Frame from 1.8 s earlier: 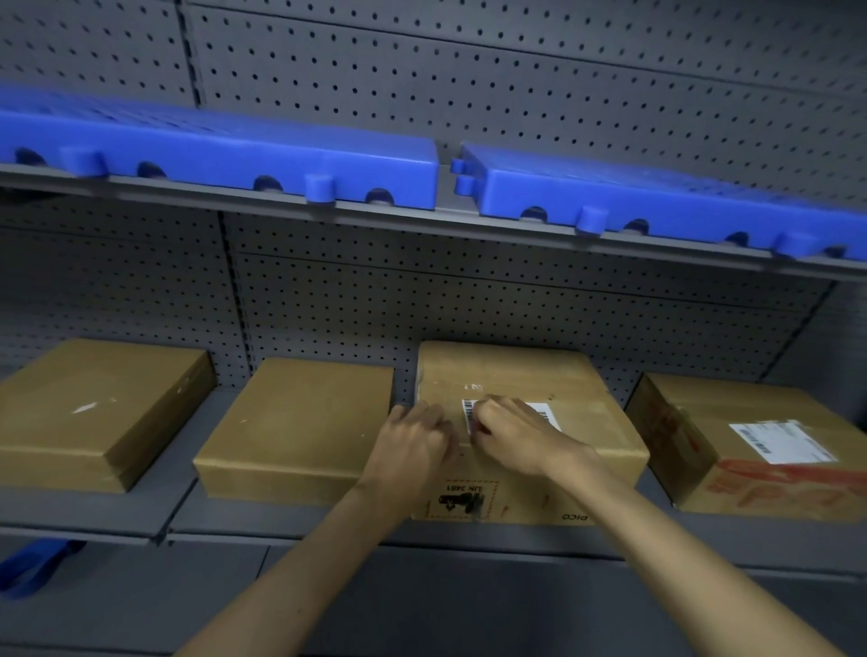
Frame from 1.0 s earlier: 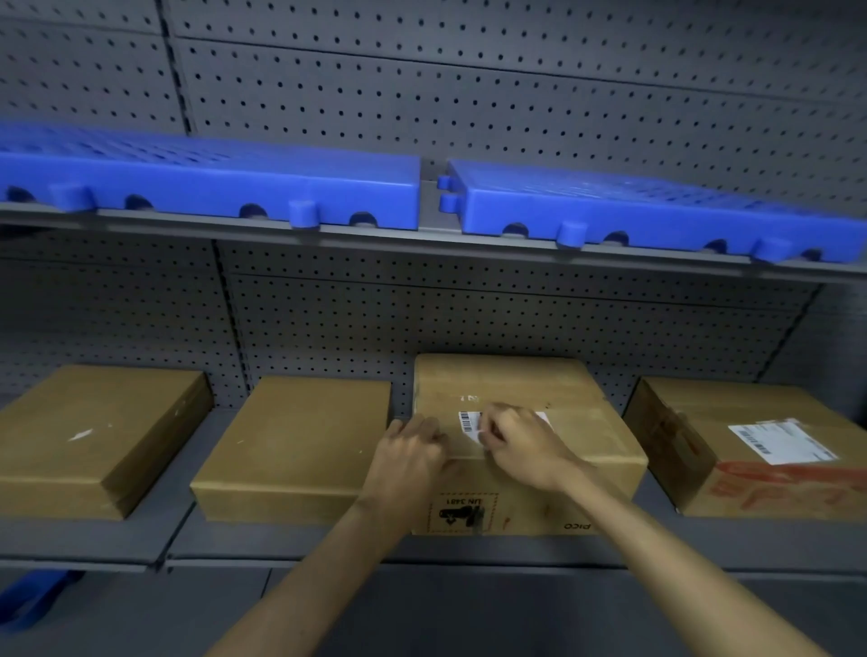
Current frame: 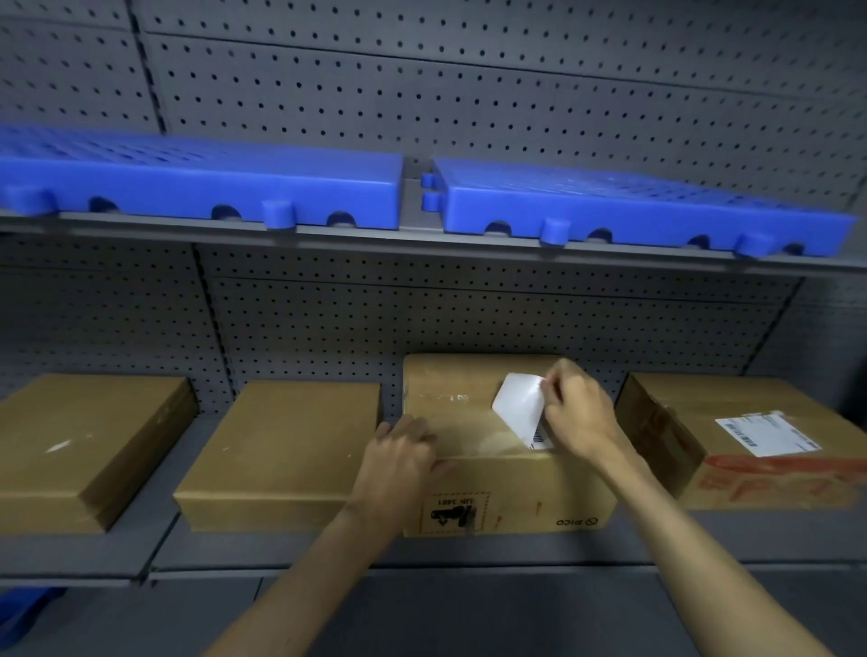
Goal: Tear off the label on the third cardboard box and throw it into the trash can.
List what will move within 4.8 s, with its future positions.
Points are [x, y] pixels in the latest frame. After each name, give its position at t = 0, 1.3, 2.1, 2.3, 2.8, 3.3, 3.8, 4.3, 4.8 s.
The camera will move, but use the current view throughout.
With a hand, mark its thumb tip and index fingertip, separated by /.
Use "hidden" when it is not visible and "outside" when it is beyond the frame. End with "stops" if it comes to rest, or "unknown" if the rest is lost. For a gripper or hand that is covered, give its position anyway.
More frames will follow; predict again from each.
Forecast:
white shipping label: [522, 408] [562, 395] [579, 372] [532, 406] [485, 402] [450, 410] [432, 420] [438, 413] [443, 405]
left hand: [458, 464]/[431, 457] [461, 457]/[435, 448] [503, 445]/[470, 376] [546, 458]/[513, 344] [465, 420]/[488, 375] [452, 427]/[441, 412] [438, 418]/[417, 418] [429, 425]/[442, 403] [457, 406]/[432, 444]
right hand: [549, 379]/[550, 389] [613, 389]/[609, 395] [602, 366]/[600, 375] [546, 390]/[544, 400] [532, 403]/[524, 413] [551, 414]/[551, 428] [530, 409]/[524, 422] [511, 429]/[524, 435] [515, 430]/[528, 435]

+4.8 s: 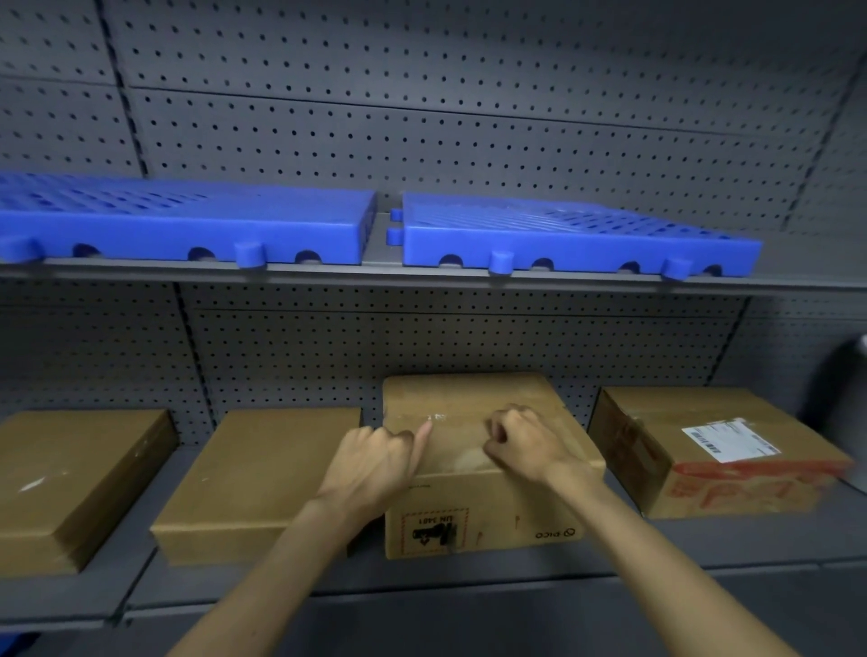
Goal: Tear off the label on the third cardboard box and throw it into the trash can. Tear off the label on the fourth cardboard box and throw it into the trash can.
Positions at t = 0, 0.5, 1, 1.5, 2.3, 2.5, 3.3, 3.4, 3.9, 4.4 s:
white shipping label: [416, 425] [422, 418] [530, 426] [641, 434] outside outside hidden hidden hidden hidden
left hand: [428, 425]/[406, 463] [424, 424]/[426, 403] [457, 421]/[446, 430] [644, 439]/[644, 426] outside outside outside outside outside [786, 439]/[770, 453]
right hand: [488, 447]/[501, 451] [498, 438]/[507, 440] [519, 437]/[518, 444] [734, 455]/[736, 462] outside outside outside outside outside [837, 433]/[835, 436]

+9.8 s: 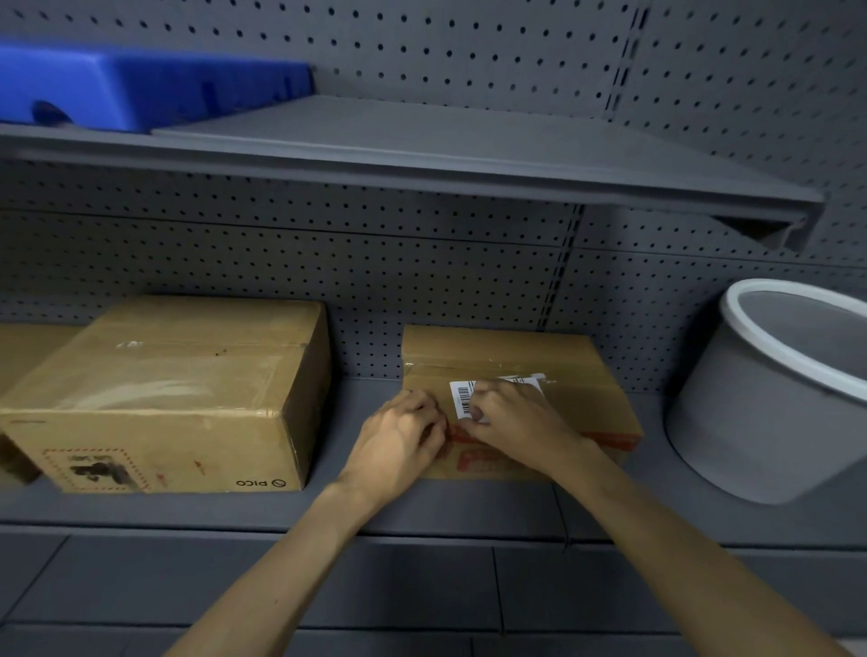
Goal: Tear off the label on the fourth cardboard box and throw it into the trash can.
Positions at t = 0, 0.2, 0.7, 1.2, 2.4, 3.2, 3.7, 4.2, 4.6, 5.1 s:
right hand: [458, 415]/[481, 418] [463, 410]/[477, 413] [461, 418]/[486, 425] [461, 412]/[488, 421] [466, 408]/[487, 418] [465, 412]/[484, 420] [468, 420]/[474, 423] [477, 414]/[481, 424] [465, 417]/[481, 421] [467, 414]/[480, 421]

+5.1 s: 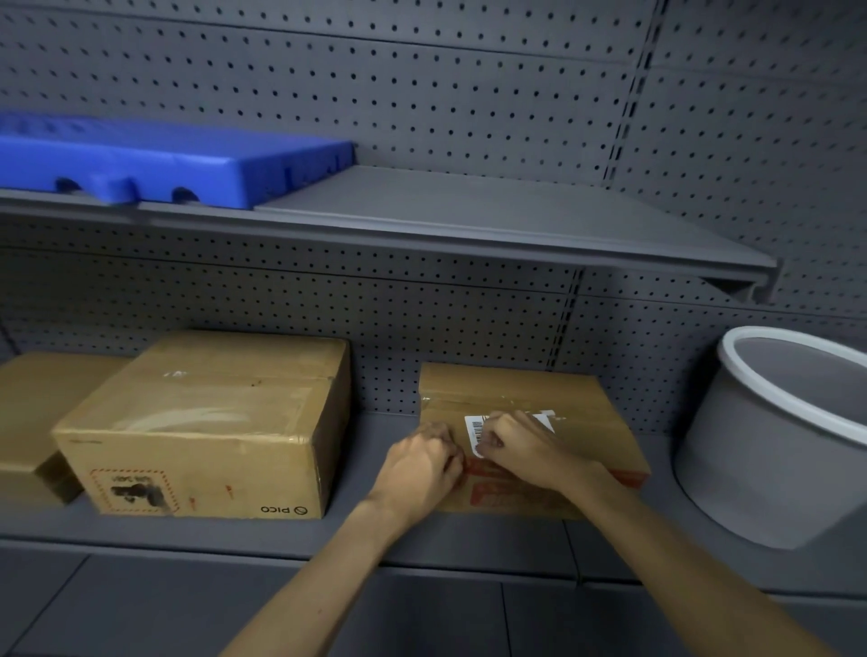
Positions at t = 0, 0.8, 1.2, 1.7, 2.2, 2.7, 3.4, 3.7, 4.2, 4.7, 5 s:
white barcode shipping label: [485, 428] [515, 425] [516, 427] [488, 422] [491, 423] [507, 422] [548, 414] [559, 407] [569, 406] [518, 432] [495, 421]
left hand: [462, 450]/[457, 457] [462, 450]/[457, 457] [461, 454]/[460, 455] [458, 454]/[463, 450] [456, 457]/[458, 455] [460, 458]/[459, 454] [456, 466]/[459, 455] [455, 465]/[458, 456] [507, 460]/[483, 416] [519, 439]/[521, 391] [464, 432]/[482, 424]
right hand: [482, 446]/[493, 453] [489, 442]/[489, 449] [483, 441]/[490, 447] [494, 423]/[503, 435] [513, 422]/[508, 428] [519, 413]/[523, 429] [574, 401]/[573, 417] [600, 391]/[596, 406] [588, 403]/[582, 418] [528, 415]/[517, 430] [559, 417]/[556, 436]

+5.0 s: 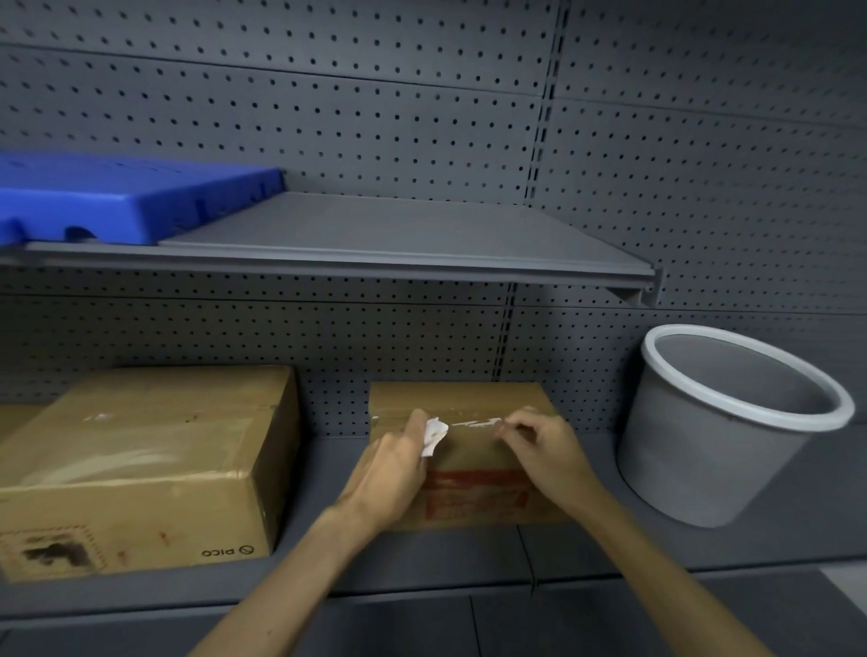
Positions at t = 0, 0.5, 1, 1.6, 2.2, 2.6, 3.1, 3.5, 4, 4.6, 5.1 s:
white barcode shipping label: [433, 435] [423, 429] [412, 430] hidden hidden hidden [410, 431] hidden hidden hidden hidden
left hand: [408, 449]/[424, 439] [433, 424]/[424, 441] [433, 428]/[400, 450] [406, 444]/[410, 444] [406, 442]/[409, 446] [399, 445]/[407, 443] [410, 446]/[421, 424] [416, 431]/[405, 446] [419, 441]/[411, 454] stops
right hand: [497, 425]/[496, 444] [506, 433]/[509, 449] [466, 439]/[475, 438] [468, 425]/[474, 432] [476, 421]/[483, 432] [471, 426]/[478, 438] [465, 425]/[468, 432] [495, 420]/[499, 430] [502, 421]/[505, 431] [485, 422]/[492, 431] [466, 417]/[474, 426]

